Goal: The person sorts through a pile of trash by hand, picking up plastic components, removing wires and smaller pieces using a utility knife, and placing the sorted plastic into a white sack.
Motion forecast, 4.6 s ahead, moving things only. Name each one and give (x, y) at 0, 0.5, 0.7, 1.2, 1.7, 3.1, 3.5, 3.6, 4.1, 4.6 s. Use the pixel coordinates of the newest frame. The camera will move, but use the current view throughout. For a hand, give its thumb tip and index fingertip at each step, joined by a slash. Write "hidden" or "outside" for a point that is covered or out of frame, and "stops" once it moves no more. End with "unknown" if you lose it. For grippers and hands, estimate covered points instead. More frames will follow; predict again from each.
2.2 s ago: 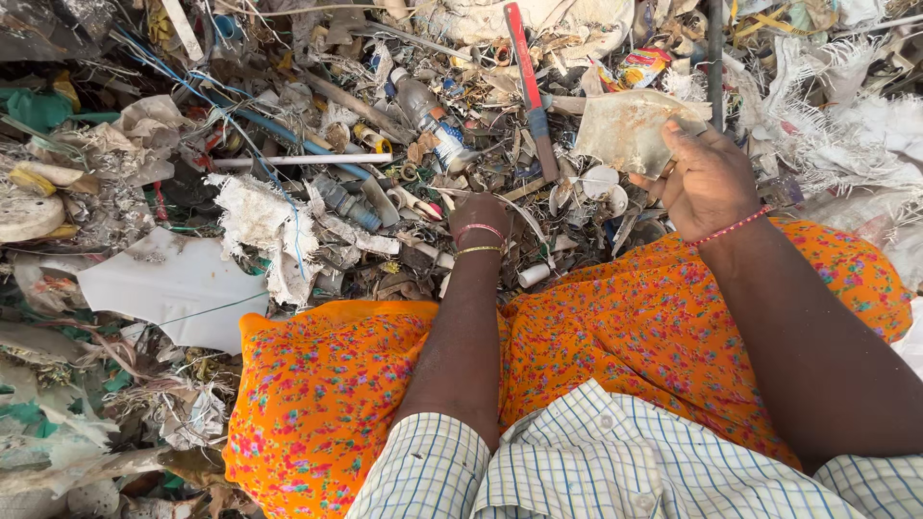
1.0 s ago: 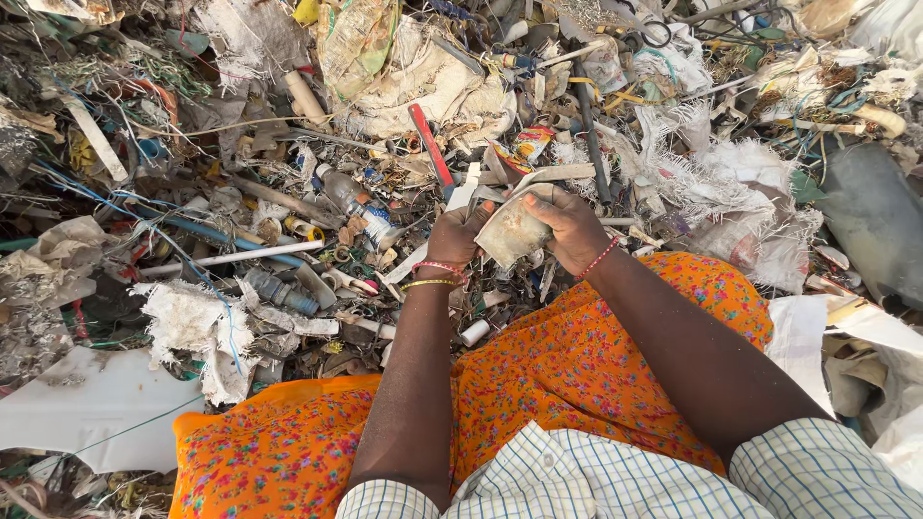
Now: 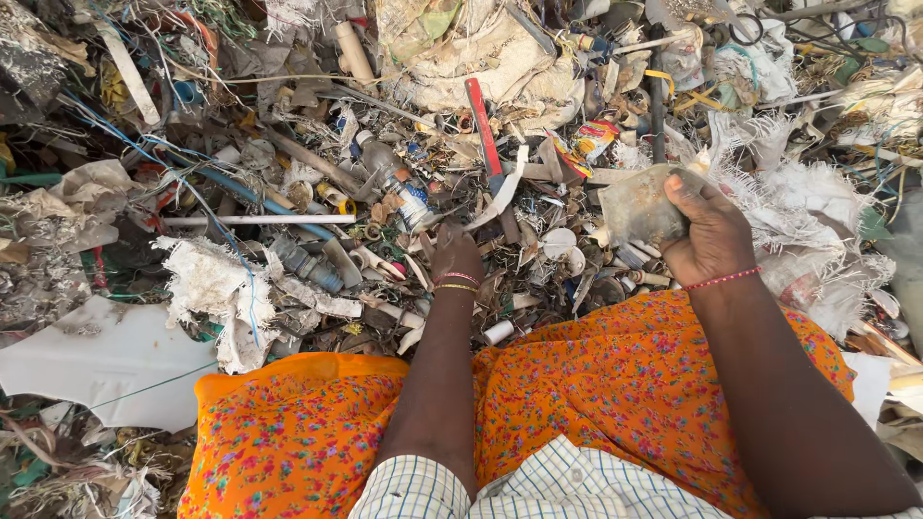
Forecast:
dirty translucent plastic piece with scraps: (643, 206) (611, 216) (598, 218) (618, 200) (599, 226) hidden hidden hidden hidden hidden
small utility knife: hidden hidden hidden hidden hidden hidden hidden hidden (822, 206) (526, 207)
curved white plastic strip: (502, 193) (562, 269) (547, 270) (568, 244) (591, 284) hidden hidden hidden hidden hidden
left hand: (468, 251)/(469, 240) (584, 235)/(587, 197) (564, 237)/(571, 200) (480, 297)/(473, 299) (514, 223)/(500, 219) (530, 165)/(536, 153) (496, 165)/(501, 149) (487, 164)/(491, 150) (454, 175)/(454, 163) (444, 219)/(419, 213)
right hand: (675, 178)/(671, 165) (635, 185)/(638, 164) (627, 194)/(637, 167) (641, 174)/(638, 163) (614, 197)/(609, 194) outside outside outside (853, 268)/(851, 236) (535, 201)/(526, 195)

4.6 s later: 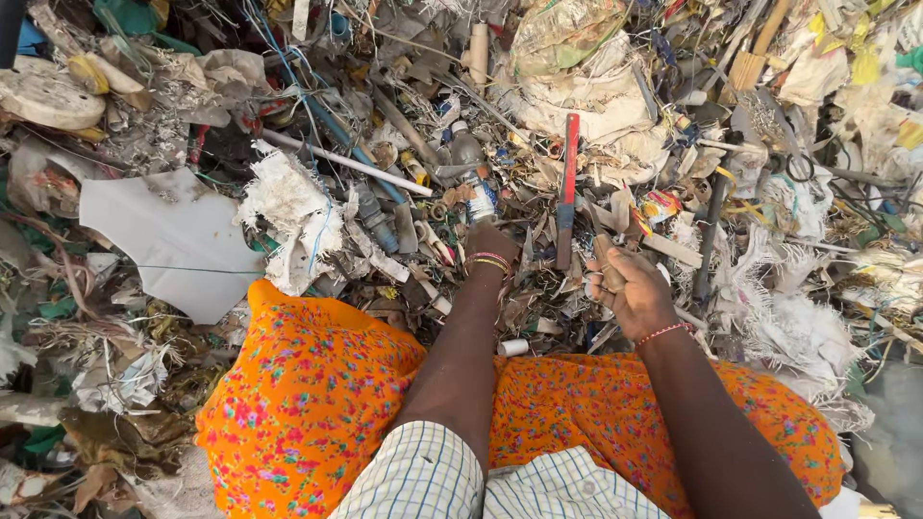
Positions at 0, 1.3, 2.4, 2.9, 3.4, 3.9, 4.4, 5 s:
clear plastic bottle with blue and orange label: (472, 173) (574, 123) (794, 284) (829, 272) (909, 239) stops
small utility knife: (604, 254) (741, 218) outside outside (666, 234) (657, 248) (650, 260) (587, 223)
left hand: (506, 237)/(484, 224) (571, 190)/(572, 150) (565, 241)/(557, 177) (562, 239)/(554, 186) (550, 238)/(541, 188) (550, 240)/(538, 193) (561, 235)/(546, 193) (559, 232)/(545, 187)
right hand: (617, 251)/(606, 243) (706, 239)/(716, 214) (903, 290)/outside (894, 305)/outside (667, 293)/(693, 270) (667, 288)/(685, 284) (644, 281)/(648, 267) (587, 275)/(582, 246)

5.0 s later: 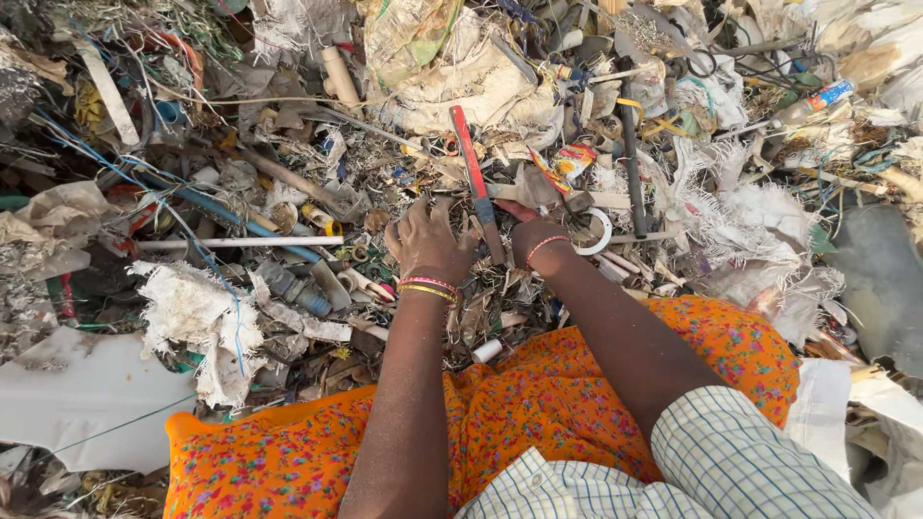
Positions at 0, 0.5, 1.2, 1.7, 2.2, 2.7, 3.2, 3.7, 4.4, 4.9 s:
small utility knife: (512, 209) (520, 213) (516, 211) (599, 233) (640, 355) (597, 487) hidden hidden hidden (533, 292)
left hand: (473, 239)/(443, 200) (472, 243)/(443, 206) (478, 241)/(448, 205) (542, 232)/(527, 195) (607, 355)/(586, 337) outside outside/(447, 516) outside (308, 244)/(256, 202) (296, 286)/(210, 303)
right hand: (530, 259)/(517, 233) (534, 264)/(526, 245) (530, 251)/(536, 234) (635, 239)/(627, 227) (641, 382)/(629, 348) (604, 487)/(593, 446) unknown

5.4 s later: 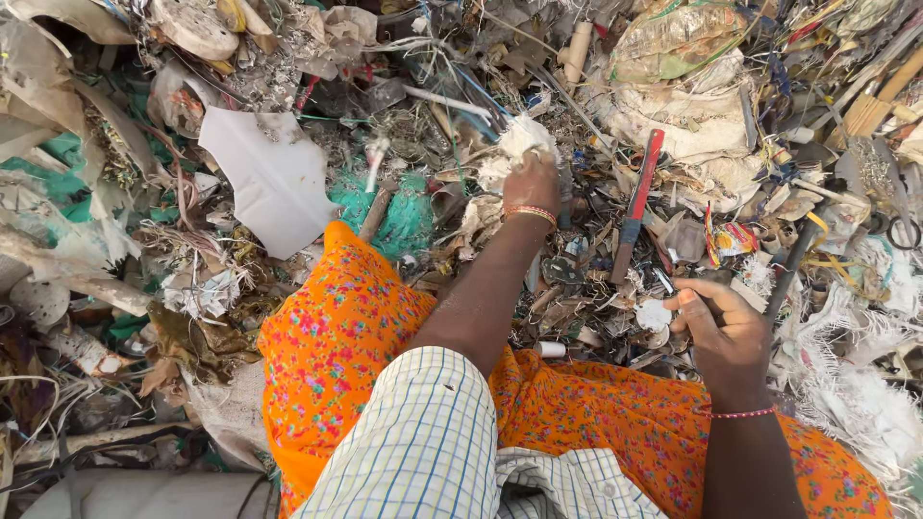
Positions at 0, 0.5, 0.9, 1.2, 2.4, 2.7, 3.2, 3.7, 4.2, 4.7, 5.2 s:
frayed white woven sack scrap: (522, 147) (608, 120) (563, 171) (550, 185) (792, 280) (748, 270) (729, 279) (896, 316) (903, 350) (856, 327) (799, 279)
small utility knife: (665, 283) (662, 281) (682, 260) (684, 259) hidden hidden hidden hidden hidden hidden hidden
long dirty white plastic panel: hidden hidden hidden hidden hidden hidden hidden hidden hidden (681, 242) (794, 253)
left hand: (557, 193)/(544, 161) (630, 179)/(609, 154) (608, 205)/(574, 141) (557, 216)/(561, 187) (574, 263)/(564, 222) (611, 224)/(595, 215) (722, 270)/(715, 258) (647, 265)/(645, 201) (644, 293)/(670, 209) (653, 251)/(650, 234) (717, 293)/(730, 266)
right hand: (689, 295)/(681, 283) (679, 287)/(672, 278) (697, 275)/(691, 266) (700, 277)/(694, 267) (780, 268)/(820, 265) (740, 270)/(763, 259) (692, 270)/(687, 263) outside outside (879, 307)/outside (758, 272)/(768, 264)

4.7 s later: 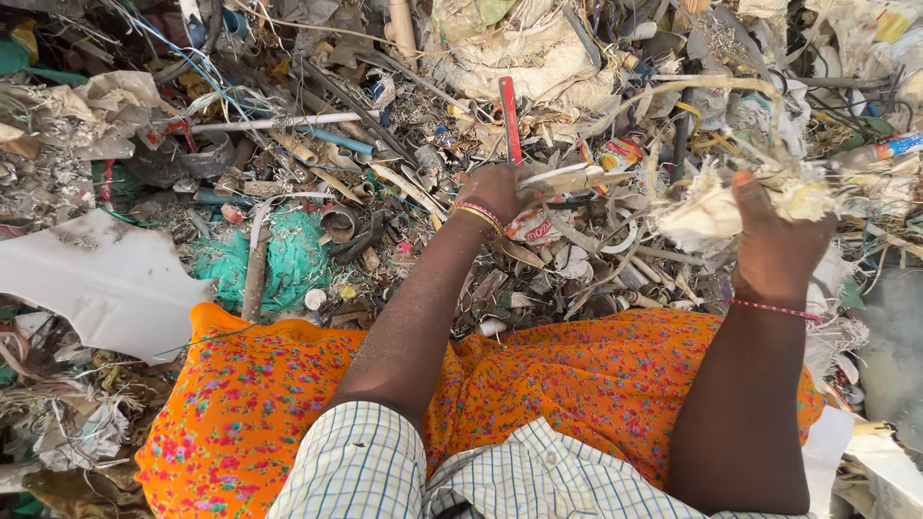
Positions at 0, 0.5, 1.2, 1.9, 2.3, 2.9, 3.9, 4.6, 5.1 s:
frayed white woven sack scrap: (728, 206) (670, 179) (694, 196) (719, 187) (723, 185) (659, 188) (716, 187) (668, 179) (545, 220)
long dirty white plastic panel: (565, 179) (658, 155) (651, 170) (675, 168) (673, 161) (609, 168) (657, 162) (612, 160) (495, 248)
left hand: (543, 197)/(536, 181) (608, 218)/(612, 186) (539, 214)/(532, 206) (590, 220)/(585, 197) (502, 320)/(507, 307) (556, 209)/(568, 186) (523, 305)/(513, 288) (462, 245)/(470, 230) (447, 227)/(442, 212)
right hand: (742, 179)/(786, 163) (633, 185)/(642, 172) (665, 204)/(666, 194) (680, 168)/(678, 150) (677, 168)/(684, 144) (618, 186)/(606, 172) (662, 174)/(685, 150) (618, 182)/(618, 174) (526, 250)/(513, 246)

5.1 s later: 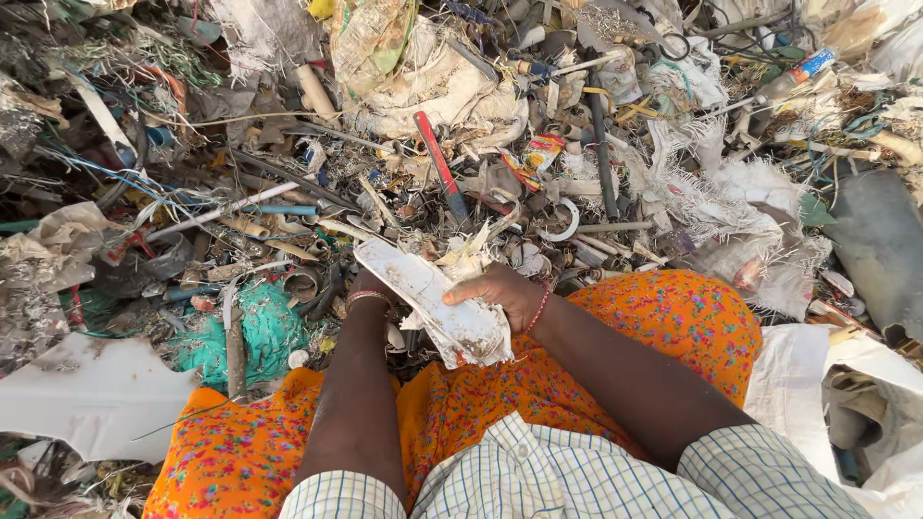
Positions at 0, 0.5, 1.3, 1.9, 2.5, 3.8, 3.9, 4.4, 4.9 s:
small grey-green flat component: hidden (392, 237) (418, 227) (401, 209) (454, 245) hidden hidden hidden hidden
cream plastic piece with green end: hidden hidden hidden hidden hidden hidden hidden (444, 265) (494, 237)
left hand: (398, 282)/(390, 269) (397, 252)/(377, 238) (408, 234)/(411, 235) (394, 220)/(397, 215) (442, 255)/(442, 243) (420, 236)/(427, 238) (415, 235)/(423, 238) (429, 235)/(447, 230) (445, 233)/(456, 222)
right hand: (456, 294)/(448, 291) (897, 43)/(854, 73) (466, 244)/(444, 257) (483, 249)/(482, 233) (469, 253)/(464, 222) (793, 287)/(815, 264) (691, 259)/(701, 230) (438, 292)/(440, 276) (493, 242)/(491, 235)

